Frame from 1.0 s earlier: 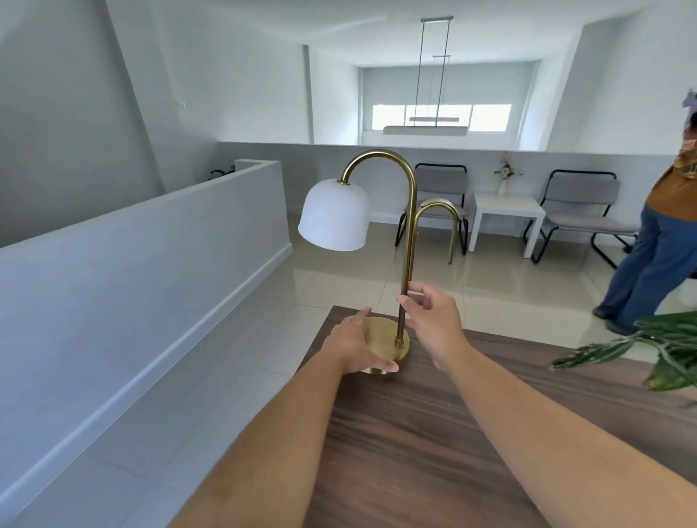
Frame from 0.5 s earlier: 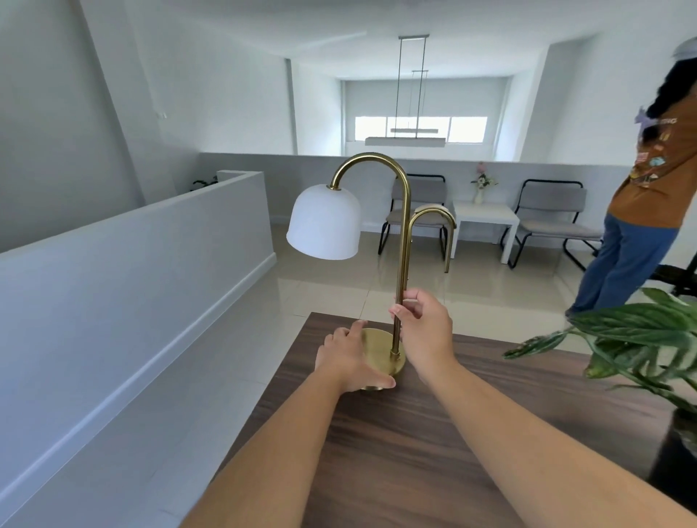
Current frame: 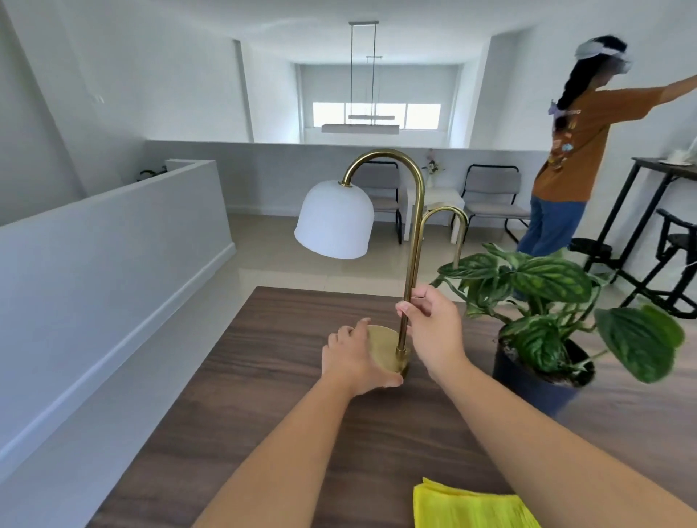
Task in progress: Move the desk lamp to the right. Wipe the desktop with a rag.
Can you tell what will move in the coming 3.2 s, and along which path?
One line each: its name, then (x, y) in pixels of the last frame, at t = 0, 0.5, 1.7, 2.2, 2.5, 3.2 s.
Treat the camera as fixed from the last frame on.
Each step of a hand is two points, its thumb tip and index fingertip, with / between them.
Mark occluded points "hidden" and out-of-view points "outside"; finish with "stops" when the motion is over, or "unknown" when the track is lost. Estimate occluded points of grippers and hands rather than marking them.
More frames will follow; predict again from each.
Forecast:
brass desk lamp with white shade: (414, 261) (455, 292) (457, 305) stops
folded yellow rag: (470, 509) (470, 509) outside outside outside outside
left hand: (402, 380)/(367, 318) (442, 412)/(395, 346) outside/(416, 468) outside outside/(270, 517) outside
right hand: (400, 304)/(399, 297) (440, 338)/(437, 329) (520, 527)/(517, 470) (544, 517)/(553, 519) (423, 516)/(423, 514) outside

